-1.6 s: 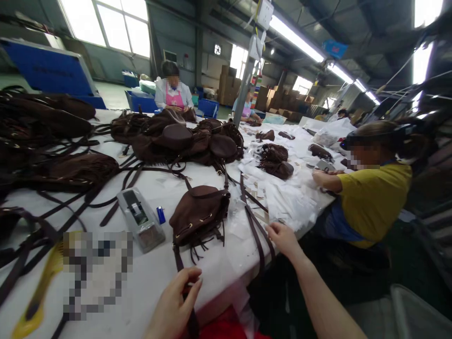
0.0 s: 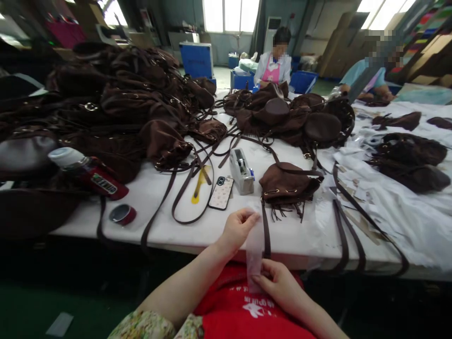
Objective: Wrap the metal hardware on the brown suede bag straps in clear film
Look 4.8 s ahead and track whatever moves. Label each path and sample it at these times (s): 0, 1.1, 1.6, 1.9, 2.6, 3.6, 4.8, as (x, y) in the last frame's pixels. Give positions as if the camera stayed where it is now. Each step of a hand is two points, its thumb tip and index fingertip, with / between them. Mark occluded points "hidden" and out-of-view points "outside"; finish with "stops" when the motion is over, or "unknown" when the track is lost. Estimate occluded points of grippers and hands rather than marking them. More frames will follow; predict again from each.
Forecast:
clear plastic film sleeve: (254, 250) (217, 262) (213, 271) (214, 268) (222, 269) (231, 259) (240, 247)
left hand: (261, 215)/(260, 219) (226, 259)/(224, 260) (222, 265)/(220, 270) (224, 263)/(217, 272) (235, 260)/(228, 267) (246, 246)/(243, 255) (245, 228)/(250, 243)
right hand: (251, 278)/(248, 278) (242, 263)/(240, 258) (239, 251)/(236, 249) (237, 242)/(235, 236) (240, 244)/(236, 239) (255, 217)/(251, 225) (251, 214)/(248, 223)

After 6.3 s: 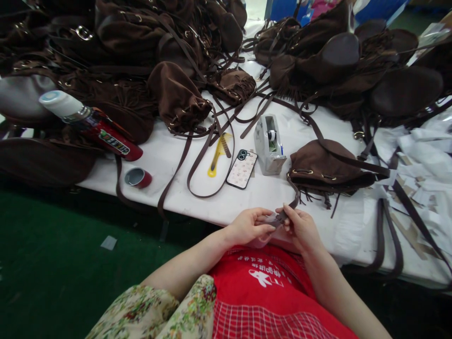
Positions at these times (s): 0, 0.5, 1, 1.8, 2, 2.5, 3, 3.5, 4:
clear plastic film sleeve: (266, 229) (265, 228) (269, 228) (275, 225) (277, 226) (276, 224) (273, 223) (271, 220) (277, 223)
left hand: (276, 231)/(275, 217) (274, 217)/(269, 219) (281, 235)/(273, 235) (283, 237)/(283, 233) (288, 241)/(291, 226) (289, 232)/(287, 221) (285, 231)/(278, 210) (285, 229)/(281, 217) (280, 218)/(285, 219)
right hand: (285, 205)/(278, 211) (286, 206)/(279, 211) (293, 206)/(285, 209) (289, 207)/(282, 212) (288, 207)/(281, 213) (284, 209)/(278, 214) (285, 224)/(281, 226) (282, 228)/(278, 228) (288, 223)/(286, 226)

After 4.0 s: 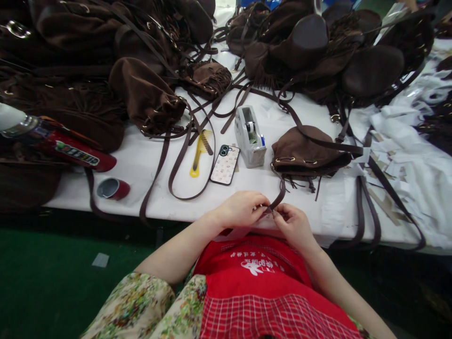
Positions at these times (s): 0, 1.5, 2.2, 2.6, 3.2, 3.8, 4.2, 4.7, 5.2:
clear plastic film sleeve: (263, 214) (259, 222) (254, 221) (260, 212) (253, 224) (253, 217) (257, 216) (268, 212) (268, 209)
left hand: (265, 209)/(270, 209) (261, 216)/(265, 214) (266, 191)/(264, 192) (269, 177)/(268, 179) (265, 173)/(266, 174) (255, 184)/(255, 186) (260, 186)/(261, 188) (273, 185)/(272, 189) (275, 180)/(272, 183)
right hand: (274, 212)/(272, 216) (273, 207)/(272, 216) (273, 185)/(274, 195) (284, 164)/(278, 152) (293, 175)/(284, 171) (289, 176)/(282, 169) (290, 176)/(282, 169) (295, 172)/(288, 163) (296, 172)/(289, 162)

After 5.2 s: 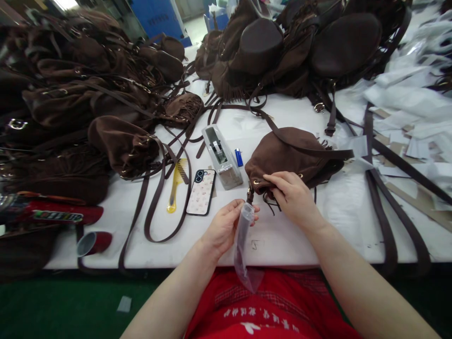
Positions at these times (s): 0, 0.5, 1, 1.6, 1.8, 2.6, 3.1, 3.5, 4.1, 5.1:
small brown suede fringed bag with strap: (291, 158) (289, 161) (286, 170) (283, 198) (287, 199) (289, 197) (288, 196) (287, 197) (287, 197) (255, 191)
clear plastic film sleeve: (243, 247) (240, 258) (236, 266) (276, 264) hidden hidden hidden hidden hidden (252, 254)
blue lighter: (239, 157) (239, 157) (243, 148) (324, 255) (321, 266) (305, 259) (302, 256) (302, 258) (302, 257) (233, 152)
left hand: (247, 205)/(247, 207) (252, 219)/(258, 216) (252, 226)/(259, 226) (276, 269)/(279, 275) (277, 270)/(280, 266) (276, 270)/(284, 255) (275, 270)/(283, 254) (275, 271)/(283, 254) (274, 271)/(282, 254) (246, 259)/(245, 262)
right hand: (274, 187)/(263, 177) (259, 167)/(257, 167) (241, 153)/(245, 155) (317, 264)/(310, 264) (308, 273)/(306, 278) (308, 256)/(310, 288) (304, 255)/(308, 288) (304, 256)/(311, 289) (303, 253)/(308, 286) (256, 188)/(247, 179)

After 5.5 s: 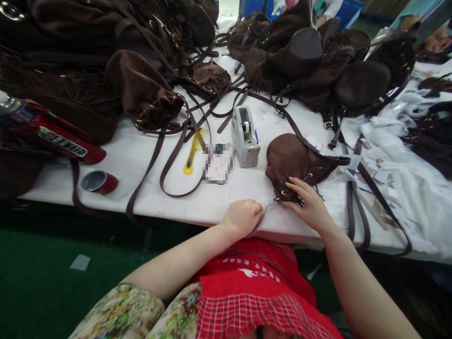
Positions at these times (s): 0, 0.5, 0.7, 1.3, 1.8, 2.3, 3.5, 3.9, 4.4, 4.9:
small brown suede fringed bag with strap: (297, 165) (306, 155) (304, 156) (304, 155) (306, 154) (299, 159) (293, 162) (288, 167) stops
clear plastic film sleeve: (264, 213) (254, 220) (258, 218) (274, 227) (290, 216) (286, 214) (281, 206) (282, 204) (282, 204) (284, 200)
left hand: (264, 212)/(260, 217) (266, 187)/(263, 189) (252, 192)/(248, 196) (271, 208)/(265, 216) (280, 219)/(270, 219) (281, 227)/(277, 221) (275, 219)/(282, 212) (275, 216)/(277, 212) (276, 213)/(275, 211) (269, 210)/(279, 210)
right hand: (286, 201)/(285, 183) (283, 181)/(286, 168) (285, 193)/(282, 187) (272, 241)/(265, 244) (335, 223)/(309, 221) (290, 219)/(286, 215) (287, 211)/(287, 217) (285, 213)/(280, 216) (288, 219)/(280, 214) (287, 221)/(284, 210)

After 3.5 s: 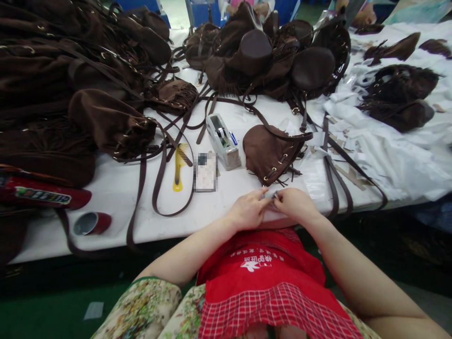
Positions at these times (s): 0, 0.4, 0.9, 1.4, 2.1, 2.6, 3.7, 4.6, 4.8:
clear plastic film sleeve: (270, 196) (271, 194) (270, 194) (271, 190) (272, 195) (270, 190) (268, 174) (268, 177) (270, 182)
tan cardboard strip: hidden hidden hidden hidden hidden hidden (282, 191) (272, 192) (270, 191)
left hand: (267, 209)/(273, 202) (267, 207)/(268, 202) (267, 203)/(266, 202) (261, 203)/(270, 199) (265, 204)/(269, 202) (262, 204)/(272, 201) (266, 175)/(266, 173) (268, 181)/(269, 181) (269, 187)/(269, 188)
right hand: (276, 199)/(279, 204) (275, 202)/(272, 205) (278, 206)/(271, 204) (278, 208)/(273, 199) (277, 194)/(277, 197) (275, 191)/(275, 192) (288, 197)/(288, 203) (275, 203)/(272, 189) (281, 199)/(267, 196)

